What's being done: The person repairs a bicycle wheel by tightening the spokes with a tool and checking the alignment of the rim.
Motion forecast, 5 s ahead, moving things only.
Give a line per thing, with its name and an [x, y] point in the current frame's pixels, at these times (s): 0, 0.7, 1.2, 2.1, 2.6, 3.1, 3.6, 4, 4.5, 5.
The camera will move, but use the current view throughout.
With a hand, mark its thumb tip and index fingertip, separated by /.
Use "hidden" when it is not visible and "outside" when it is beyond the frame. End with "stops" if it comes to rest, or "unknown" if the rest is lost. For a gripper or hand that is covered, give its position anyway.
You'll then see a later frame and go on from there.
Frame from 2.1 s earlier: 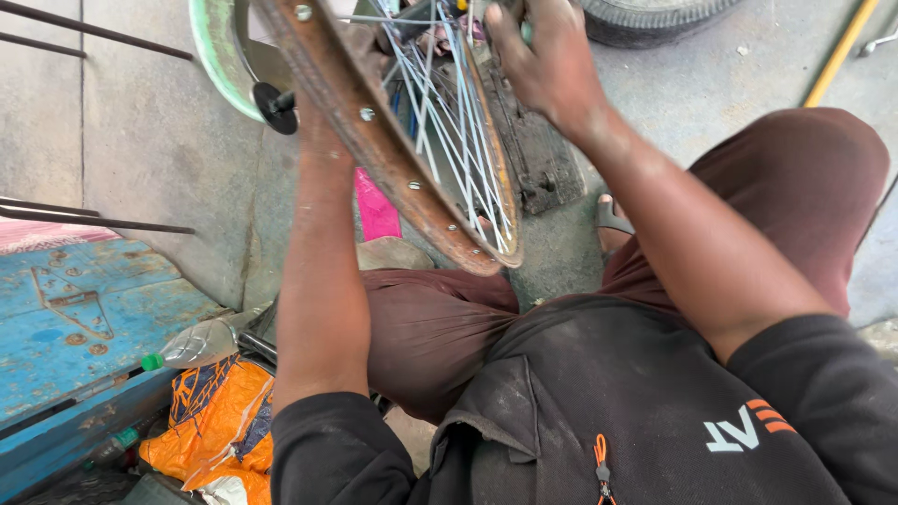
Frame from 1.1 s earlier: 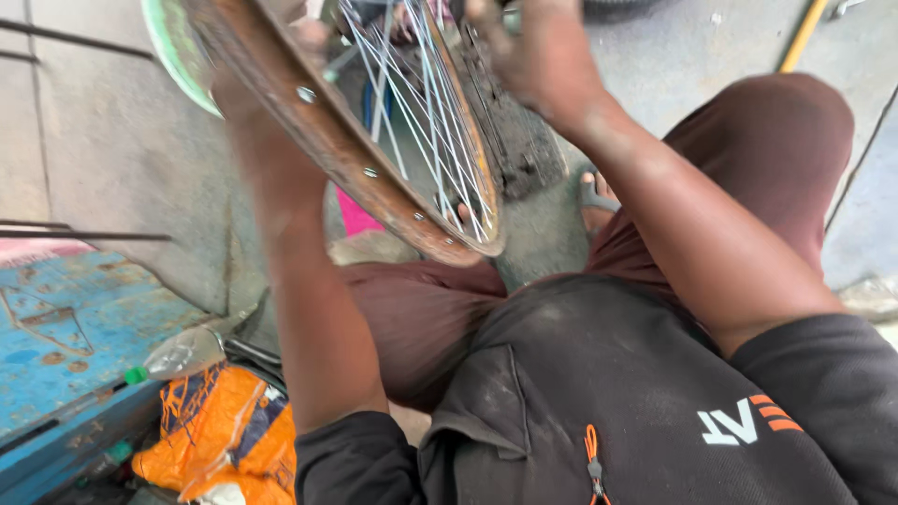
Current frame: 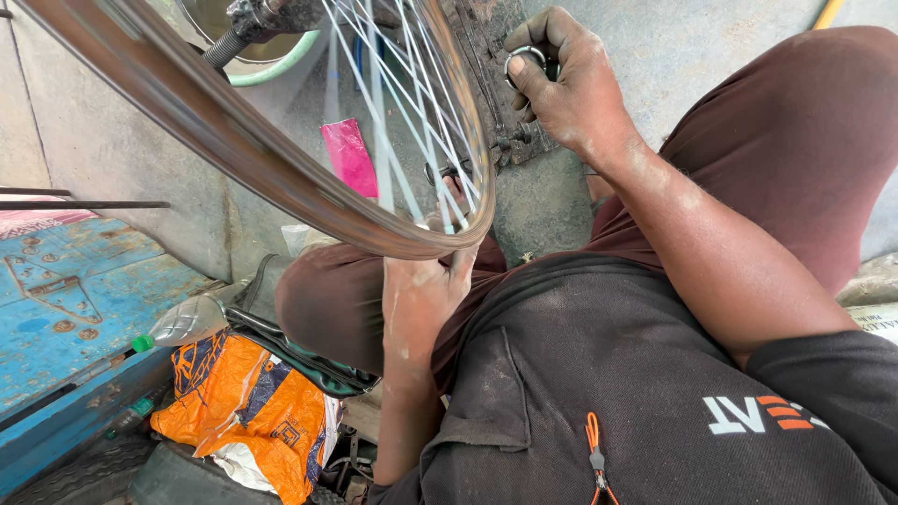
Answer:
rusty spoked bicycle wheel: [330, 98] [342, 105] [338, 108] [324, 116] [322, 115] [319, 117] [320, 119] [322, 120] [317, 119] [320, 109]
round metal spoke key: [526, 66] [489, 123] [472, 151] [472, 151] [480, 140] hidden hidden hidden hidden hidden
left hand: [475, 237]/[458, 215] [468, 244]/[460, 218] [448, 146]/[446, 125] [460, 162]/[466, 126] [458, 158]/[461, 135] [455, 146]/[456, 124] [466, 162]/[463, 128] [464, 166]/[470, 133] [478, 149]/[454, 155] [459, 160]/[451, 142]
right hand: [512, 59]/[515, 48] [490, 115]/[489, 105] [472, 148]/[467, 131] [467, 145]/[468, 131] [470, 156]/[474, 142] [475, 147]/[469, 134] [474, 156]/[467, 142] [478, 160]/[470, 143] [489, 170]/[487, 148] [461, 146]/[477, 137]

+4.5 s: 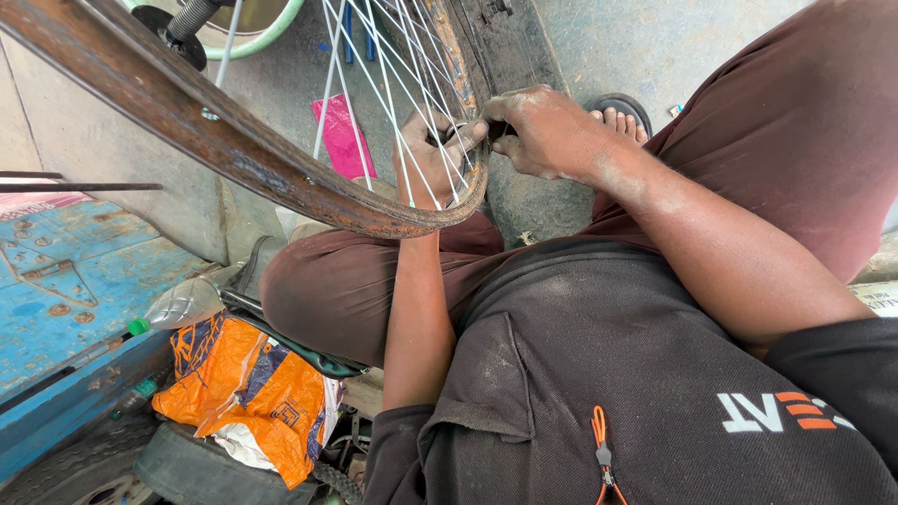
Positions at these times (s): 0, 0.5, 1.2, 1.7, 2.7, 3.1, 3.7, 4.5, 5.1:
rusty spoked bicycle wheel: [309, 91] [312, 80] [304, 84] [299, 90] [300, 75] [302, 72] [297, 72] [307, 64] [309, 72]
round metal spoke key: [457, 135] [457, 145] [456, 162] [458, 160] [454, 168] [463, 166] [469, 147] [454, 176] [461, 168]
left hand: [482, 123]/[456, 129] [461, 135]/[453, 116] [436, 165]/[446, 137] [464, 160]/[453, 150] [457, 168]/[455, 141] [439, 171]/[469, 138] [472, 151]/[455, 136] [455, 174]/[456, 148] [479, 167]/[453, 173]
right hand: [493, 146]/[490, 122] [463, 119]/[480, 110] [492, 160]/[477, 132] [493, 157]/[477, 130] [507, 144]/[488, 124] [504, 151]/[491, 128] [503, 147]/[487, 125] stops

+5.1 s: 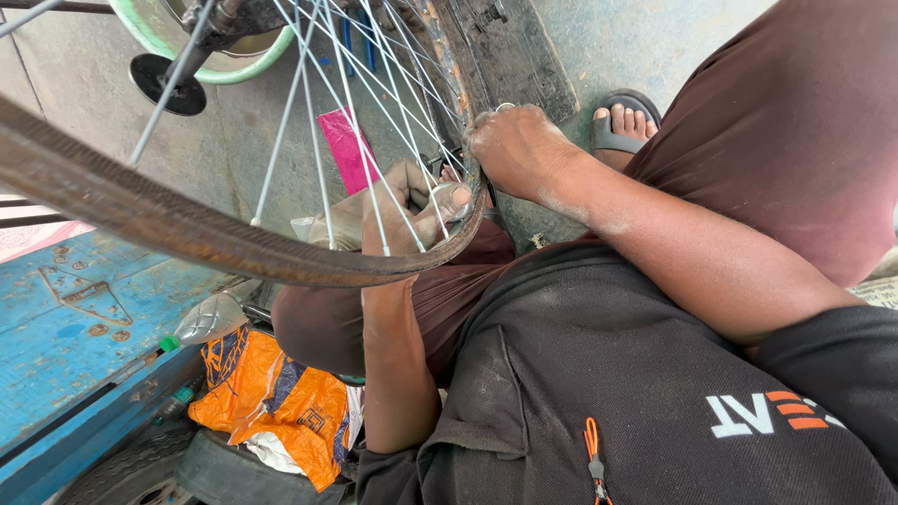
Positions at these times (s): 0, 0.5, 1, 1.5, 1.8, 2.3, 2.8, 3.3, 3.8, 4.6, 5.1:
rusty spoked bicycle wheel: [288, 112] [297, 130] [322, 167] [299, 187] [319, 160] [322, 155] [310, 170] [318, 154] [306, 157] [306, 157] [307, 167]
round metal spoke key: [505, 109] [527, 101] hidden hidden hidden hidden hidden hidden hidden hidden hidden
left hand: [461, 192]/[438, 198] [396, 217]/[388, 215] [408, 257]/[399, 251] [366, 279]/[342, 276] [442, 245]/[428, 232] [367, 248]/[358, 235] [411, 272]/[392, 257] [393, 250]/[386, 239] [425, 258]/[414, 242] [361, 257]/[352, 247] [340, 299]/[331, 251]
right hand: [490, 153]/[489, 144] [499, 165]/[488, 131] [491, 246]/[480, 227] [520, 215]/[495, 194] [519, 217]/[494, 195] [511, 209]/[505, 195] [515, 209]/[508, 199] [516, 209]/[506, 198] [517, 212]/[509, 200] [518, 213]/[510, 202] [521, 220]/[510, 213]

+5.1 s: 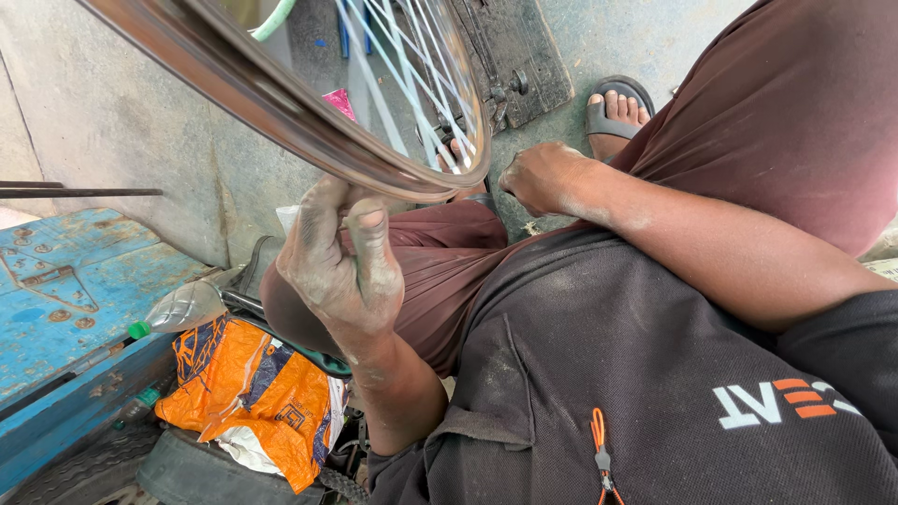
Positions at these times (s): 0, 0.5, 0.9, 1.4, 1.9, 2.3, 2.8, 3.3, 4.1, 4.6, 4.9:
rusty spoked bicycle wheel: [337, 77] [335, 78] [323, 77] [326, 72] [327, 71] [328, 68] [326, 70] [319, 63] [300, 64] [302, 77] [306, 80]
left hand: [373, 205]/[358, 168] [380, 217]/[375, 192] [466, 191]/[457, 173] [392, 182]/[386, 176] [334, 224]/[351, 163] [366, 224]/[357, 169] [481, 187]/[460, 166] [463, 193]/[452, 177] [424, 72]/[408, 30] [411, 75]/[419, 54] [413, 86]/[422, 59]
right hand: [529, 194]/[518, 188] [532, 196]/[517, 189] [532, 195]/[523, 190] [531, 191]/[522, 188] [530, 191]/[523, 188] [529, 192]/[523, 188] [532, 194]/[526, 190] [532, 192]/[525, 190] [535, 167]/[517, 163] [473, 85]/[471, 67] [464, 99]/[464, 85]

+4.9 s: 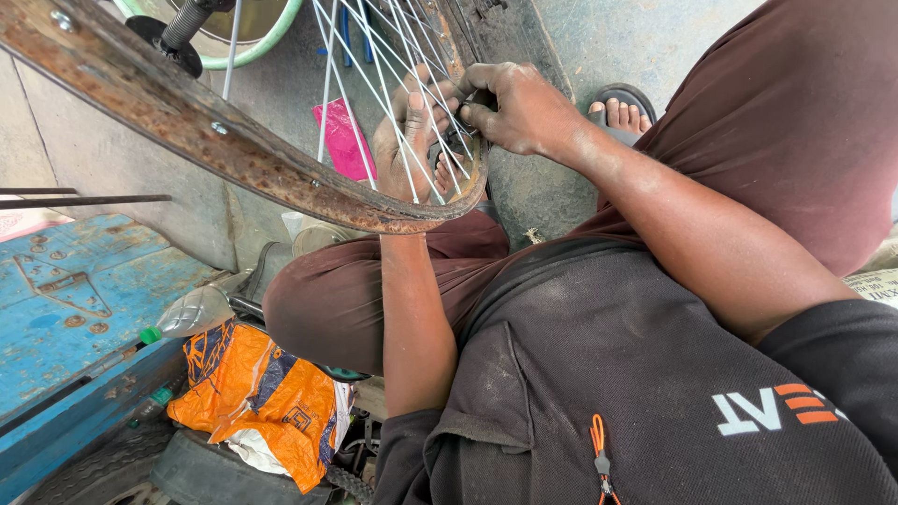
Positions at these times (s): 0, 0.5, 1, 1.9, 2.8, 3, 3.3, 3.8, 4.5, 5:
rusty spoked bicycle wheel: [309, 91] [315, 95] [314, 90] [308, 85] [305, 82] [300, 87] [289, 81] [296, 4] outside outside
round metal spoke key: hidden hidden hidden hidden [461, 125] [445, 111] [445, 151] [455, 182] hidden hidden
left hand: [414, 98]/[424, 69] [418, 100]/[433, 82] [455, 120]/[452, 90] [447, 129]/[454, 126] [472, 126]/[450, 132] [439, 116]/[430, 107] [446, 154]/[443, 129] [455, 183]/[463, 157] [491, 166]/[464, 156] [435, 218]/[454, 164]
right hand: [466, 109]/[466, 94] [463, 120]/[470, 91] [470, 111]/[464, 99] [460, 116]/[473, 112] [504, 158]/[493, 122] [502, 151]/[485, 117] [505, 149]/[481, 124] [504, 175]/[481, 156] [502, 170]/[484, 159] [506, 197]/[498, 174]

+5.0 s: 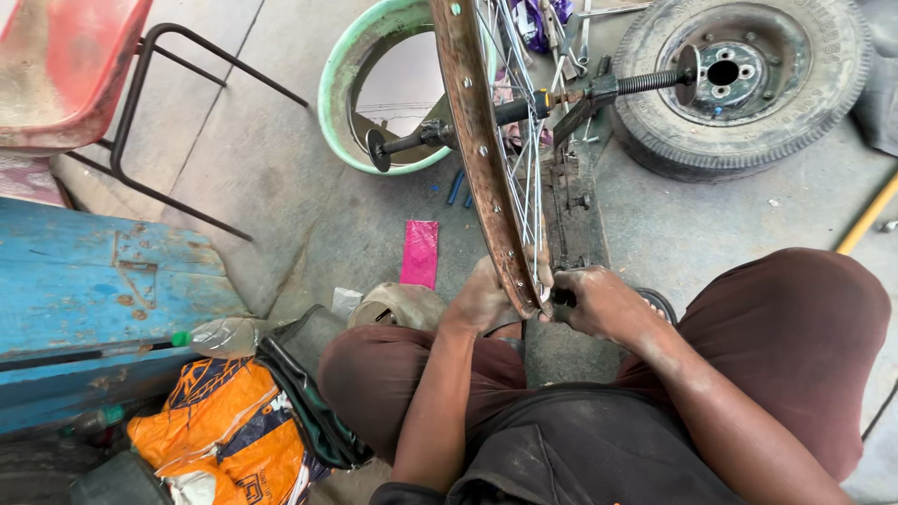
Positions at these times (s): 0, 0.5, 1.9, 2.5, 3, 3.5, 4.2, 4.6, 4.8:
rusty spoked bicycle wheel: [491, 133] [482, 172] [454, 167] [450, 172] [448, 173] [452, 171] [470, 184] [484, 193] [479, 198]
left hand: [518, 294]/[539, 265] [545, 280]/[532, 259] [550, 284]/[554, 267] [550, 279]/[552, 264] [551, 290]/[548, 266] [549, 290]/[561, 274] [559, 282]/[546, 277] [540, 271]/[545, 260] [529, 257]/[532, 253]
right hand: [555, 314]/[552, 296] [562, 306]/[557, 274] [569, 282]/[563, 267] [569, 284]/[566, 267] [569, 282]/[566, 268] [574, 289]/[564, 277] [570, 283]/[561, 266] stops

